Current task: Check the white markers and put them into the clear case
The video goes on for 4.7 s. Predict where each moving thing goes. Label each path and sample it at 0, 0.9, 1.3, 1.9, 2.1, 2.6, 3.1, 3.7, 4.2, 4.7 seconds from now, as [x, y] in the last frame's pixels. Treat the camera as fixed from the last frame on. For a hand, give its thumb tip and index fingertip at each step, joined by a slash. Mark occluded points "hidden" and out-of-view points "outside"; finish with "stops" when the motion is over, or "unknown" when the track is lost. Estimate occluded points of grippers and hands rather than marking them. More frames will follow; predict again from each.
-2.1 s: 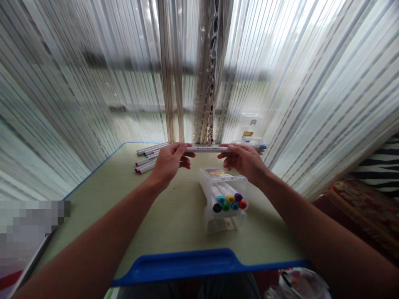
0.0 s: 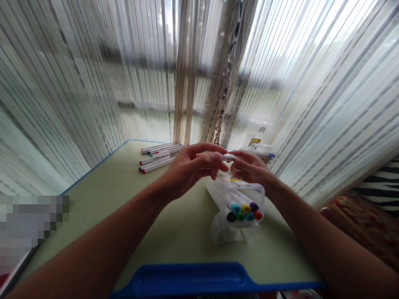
white marker with dark teal end: [230, 157] [230, 157] [229, 158] [225, 158] [226, 153] [227, 150] [221, 160] stops
left hand: [222, 157]/[226, 156] [219, 156]/[226, 154] [217, 160]/[225, 156] [216, 143]/[221, 156] [219, 148]/[221, 145] [216, 147]/[224, 143] [207, 166]/[210, 164] stops
right hand: [233, 161]/[228, 155] [234, 161]/[228, 156] [233, 161]/[228, 156] [232, 161]/[228, 157] [235, 159]/[231, 155] [239, 155]/[236, 153] [239, 166]/[235, 153] [243, 165]/[234, 154] [243, 166]/[235, 158] [238, 161]/[233, 161]

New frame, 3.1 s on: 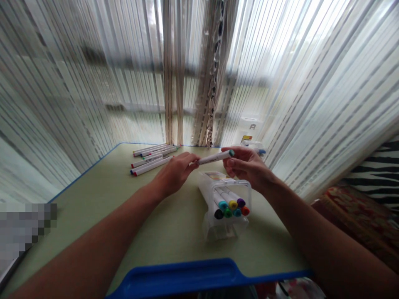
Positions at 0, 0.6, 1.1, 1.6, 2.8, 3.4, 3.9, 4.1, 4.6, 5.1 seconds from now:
white marker with dark teal end: [211, 159] [209, 159] [208, 160] [208, 161] [210, 156] [209, 161] [254, 136] [312, 159] [272, 221] [232, 209]
left hand: [199, 165]/[202, 164] [199, 163]/[202, 162] [198, 163]/[202, 163] [197, 163]/[202, 164] [202, 163]/[201, 165] [201, 168]/[203, 167] [196, 165]/[198, 155] [198, 167]/[200, 158] stops
right hand: [227, 163]/[223, 151] [230, 163]/[222, 153] [230, 164]/[223, 156] [226, 159]/[222, 159] [226, 154]/[224, 150] [221, 167]/[220, 155] [289, 130]/[298, 115] outside unknown

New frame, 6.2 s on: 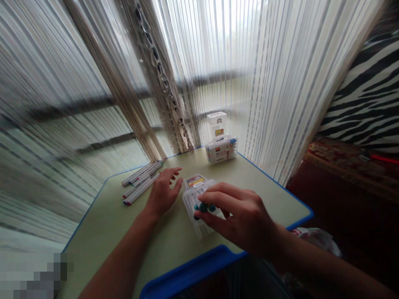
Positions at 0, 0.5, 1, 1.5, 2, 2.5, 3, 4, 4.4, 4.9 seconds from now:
white marker with dark teal end: [199, 199] [196, 194] [198, 192] [198, 192] [200, 190] [192, 193] [187, 186] hidden hidden hidden
clear plastic marker case with hinged lid: [201, 199] [201, 199] [201, 199] [201, 199] [203, 202] [195, 207] [186, 198] [184, 186] [178, 181] [169, 190]
left hand: [181, 179]/[183, 170] [181, 179]/[182, 171] [173, 177]/[169, 185] [169, 185]/[166, 191] [198, 205]/[198, 174] [200, 203]/[201, 181] [193, 195]/[192, 169] [195, 186]/[186, 164] [189, 184]/[181, 162] [196, 192]/[185, 162]
right hand: [199, 217]/[199, 204] [205, 216]/[204, 203] [198, 138]/[200, 151] [204, 153]/[208, 167] [237, 207]/[225, 190] [219, 232]/[216, 221] [231, 219]/[228, 189] [183, 191]/[204, 150] [180, 185]/[194, 146] [191, 183]/[183, 151]

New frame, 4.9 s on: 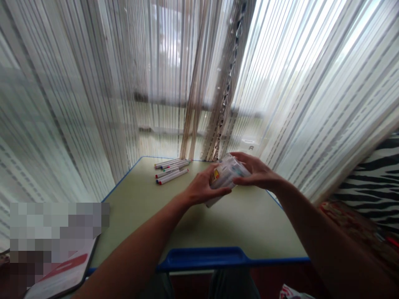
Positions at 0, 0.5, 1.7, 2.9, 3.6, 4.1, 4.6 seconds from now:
clear plastic marker case with hinged lid: [223, 179] [220, 187] [229, 189] [231, 188] [231, 188] [234, 188] [237, 189]
left hand: [232, 192]/[224, 167] [232, 188]/[219, 157] [226, 181]/[220, 162] [227, 183]/[222, 160] [232, 181]/[222, 161] [231, 174]/[221, 159] [236, 174]/[226, 164]
right hand: [233, 182]/[227, 158] [234, 180]/[221, 158] [230, 182]/[231, 164] [233, 185]/[233, 162] [230, 182]/[233, 162] [235, 176]/[234, 165] [237, 177]/[236, 167]

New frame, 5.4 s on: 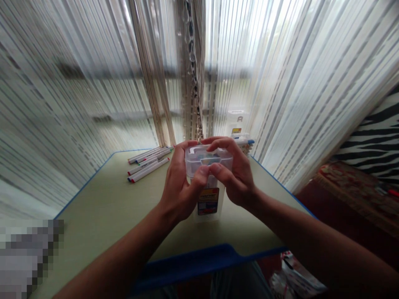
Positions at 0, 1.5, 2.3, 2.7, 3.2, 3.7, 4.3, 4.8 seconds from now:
left hand: [207, 165]/[200, 146] [206, 164]/[201, 144] [207, 166]/[200, 144] [207, 167]/[202, 145] [206, 168]/[199, 144] [203, 171]/[198, 144] [207, 169]/[200, 145] [207, 167]/[203, 149]
right hand: [211, 168]/[208, 154] [211, 167]/[209, 154] [210, 168]/[209, 154] [209, 168]/[209, 153] [209, 169]/[209, 152] [205, 174]/[208, 153] [211, 169]/[208, 153] [211, 170]/[211, 156]

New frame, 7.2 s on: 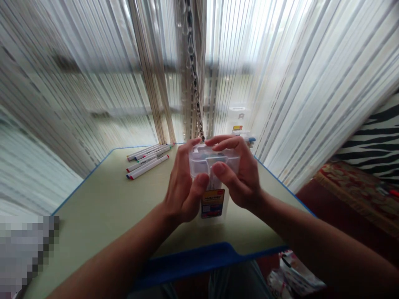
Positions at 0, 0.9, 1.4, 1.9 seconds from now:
clear plastic marker case with hinged lid: [213, 184] [207, 182] [188, 172] [179, 164]
right hand: [215, 168]/[215, 154] [207, 169]/[209, 139] [201, 162]/[200, 147] [189, 196]/[184, 176]

